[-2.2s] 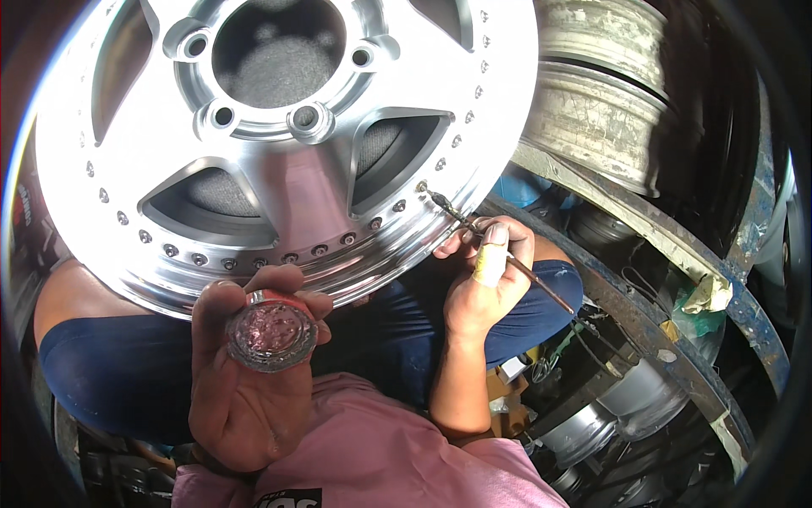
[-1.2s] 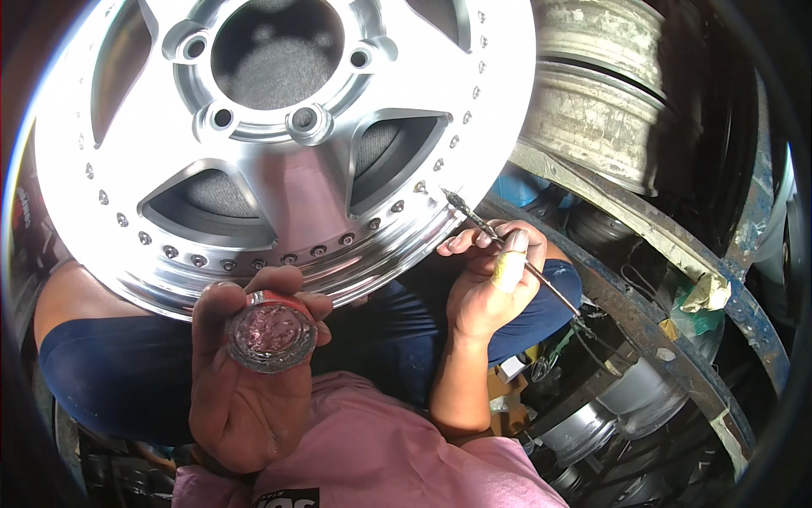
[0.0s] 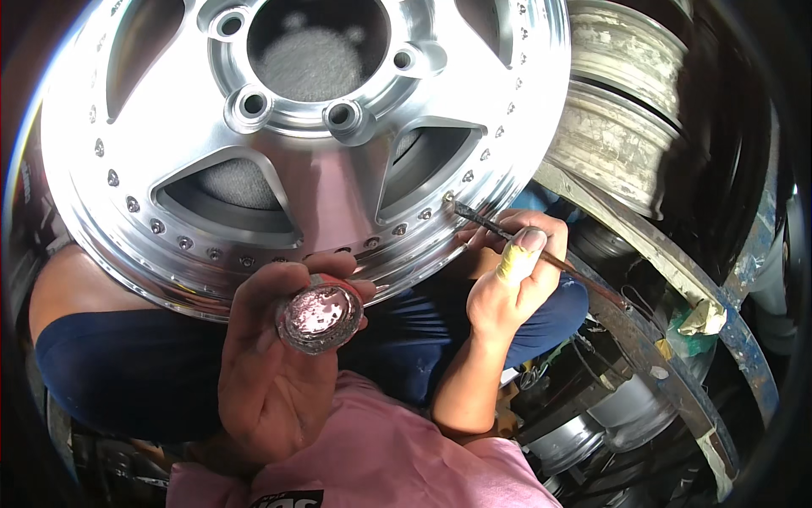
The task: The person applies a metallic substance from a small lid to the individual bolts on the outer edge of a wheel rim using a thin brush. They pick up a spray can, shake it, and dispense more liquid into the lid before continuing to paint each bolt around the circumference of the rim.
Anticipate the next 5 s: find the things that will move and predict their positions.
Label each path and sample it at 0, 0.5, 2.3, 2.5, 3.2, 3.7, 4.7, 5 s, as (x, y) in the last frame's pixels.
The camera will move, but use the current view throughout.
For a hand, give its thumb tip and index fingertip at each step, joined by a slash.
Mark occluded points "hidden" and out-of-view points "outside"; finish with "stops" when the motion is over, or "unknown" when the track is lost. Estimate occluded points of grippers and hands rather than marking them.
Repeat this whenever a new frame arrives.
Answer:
small red lid of metallic paint: (318, 316) (320, 318) (316, 326) (315, 327) (314, 326) (319, 326) (366, 299) (368, 303)
thin paintbrush: (538, 251) (526, 268) (524, 265) (524, 266) (526, 264) (527, 266) (505, 361) (501, 361)
left hand: (260, 331)/(290, 253) (264, 334)/(288, 254) (251, 344)/(289, 264) (250, 343)/(287, 263) (246, 343)/(287, 262) (252, 343)/(291, 265) (326, 320)/(363, 245) (336, 325)/(369, 249)
right hand: (531, 225)/(510, 227) (507, 244)/(496, 234) (501, 243)/(492, 231) (501, 245)/(492, 234) (505, 245)/(496, 228) (503, 248)/(496, 230) (545, 419)/(504, 350) (524, 411)/(490, 343)

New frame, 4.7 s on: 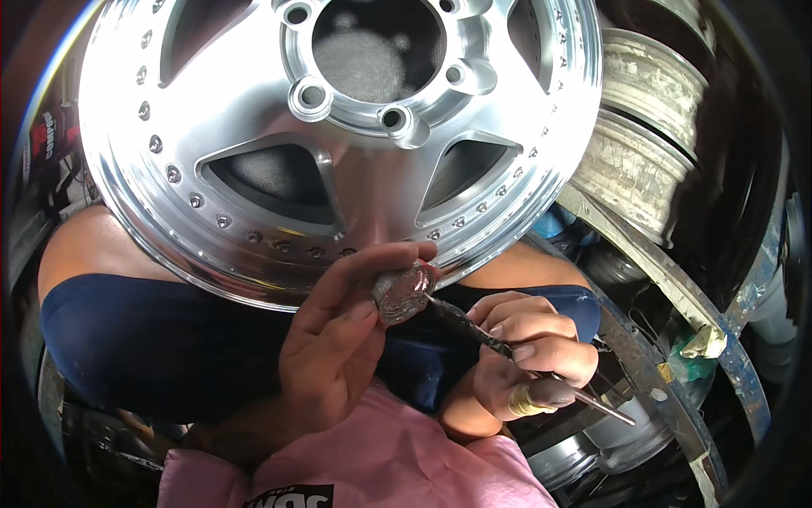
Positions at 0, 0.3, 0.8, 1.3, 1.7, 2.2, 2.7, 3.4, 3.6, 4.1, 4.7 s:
small red lid of metallic paint: (403, 293) (405, 297) (404, 292) (389, 291) (388, 297) stops
thin paintbrush: (527, 361) (524, 360) (556, 313) (556, 267) stops
left hand: (363, 310)/(405, 243) (372, 316)/(410, 247) (363, 309)/(403, 243) (344, 306)/(375, 233) (341, 312)/(370, 239) (341, 315)/(371, 241) (337, 312)/(366, 242) (329, 311)/(371, 247) unknown
right hand: (561, 415)/(526, 351) (543, 406)/(513, 344) (615, 341)/(576, 308) (556, 245)/(534, 243) (547, 240)/(527, 237) (542, 239)/(523, 236) (542, 236)/(523, 234) (545, 233)/(527, 233) stops

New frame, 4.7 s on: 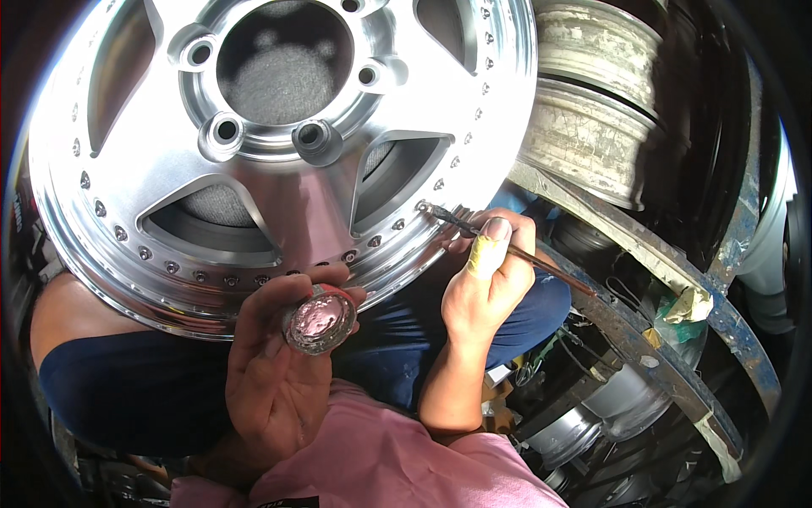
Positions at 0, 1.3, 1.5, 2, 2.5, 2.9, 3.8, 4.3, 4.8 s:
small red lid of metallic paint: (318, 320) (373, 304) (387, 313) (392, 321) (397, 329) (372, 303) (355, 308) (357, 309) hidden
thin paintbrush: (513, 250) (500, 392) (501, 394) (494, 399) (491, 396) (513, 308) (473, 284) (472, 281) (469, 279)
left hand: (274, 339)/(294, 266) (339, 321)/(360, 260) (354, 329)/(377, 272) unknown
right hand: (498, 221)/(478, 224) (484, 418)/(472, 372) (476, 413)/(473, 371) (467, 408)/(469, 373) (468, 415)/(465, 368) (514, 304)/(495, 283) (454, 255)/(457, 250) (452, 249)/(455, 245) (449, 248)/(452, 245)

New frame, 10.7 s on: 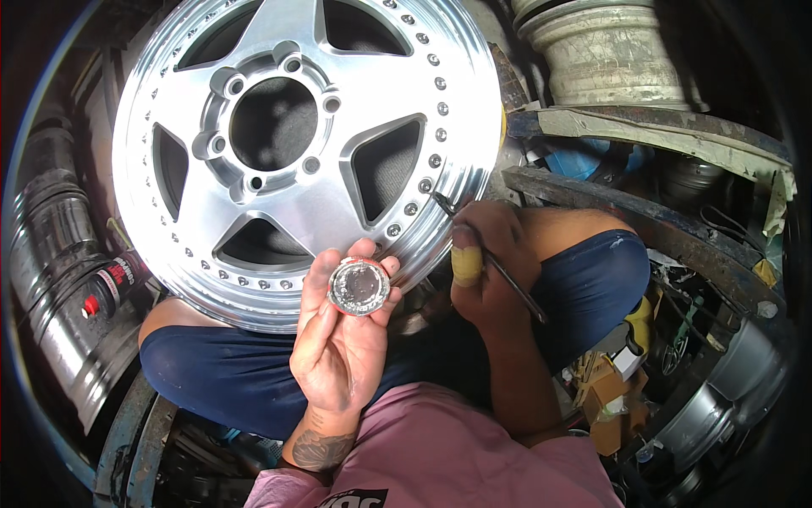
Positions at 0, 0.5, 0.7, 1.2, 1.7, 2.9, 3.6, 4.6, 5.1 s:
small red lid of metallic paint: (359, 286) (376, 284) (381, 284) (379, 284) (375, 281) (356, 283) stops
thin paintbrush: (490, 257) (538, 318) (518, 336) (504, 350) (554, 244) (519, 200) (521, 200) (521, 206) (517, 208)
left hand: (324, 303)/(325, 246) (342, 307)/(343, 246) (349, 308)/(350, 248) (353, 309)/(346, 250) (346, 308)/(342, 248) (325, 314)/(314, 248) (320, 311)/(310, 243) stops
right hand: (457, 227)/(465, 217) (540, 350)/(510, 290) (475, 359)/(471, 310) (450, 361)/(457, 320) (582, 238)/(537, 226) (503, 179)/(484, 193) (495, 178)/(480, 190) (487, 185)/(479, 194) (478, 187)/(477, 194)

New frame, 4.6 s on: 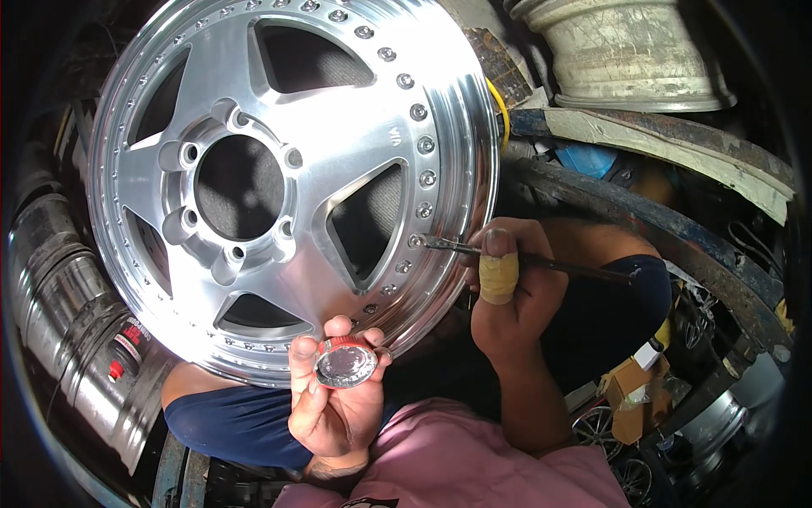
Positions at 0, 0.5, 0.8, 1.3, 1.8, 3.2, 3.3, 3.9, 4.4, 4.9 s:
small red lid of metallic paint: (345, 362) (346, 361) (346, 362) (345, 363) (345, 363) (318, 362) (307, 373) (291, 411) (311, 302) (325, 267)
thin paintbrush: (527, 259) (521, 261) (525, 268) (522, 271) (523, 271) (651, 378) (661, 378) (653, 367) (623, 465) (571, 278)
right hand: (485, 241)/(478, 243) (474, 243)/(475, 244) (474, 246)/(475, 247) (469, 250)/(474, 249) (467, 252)/(473, 248) (639, 359)/(606, 331) (665, 361)/(635, 335) (633, 364)/(620, 321) (572, 487)/(515, 411) (498, 300)/(456, 245)

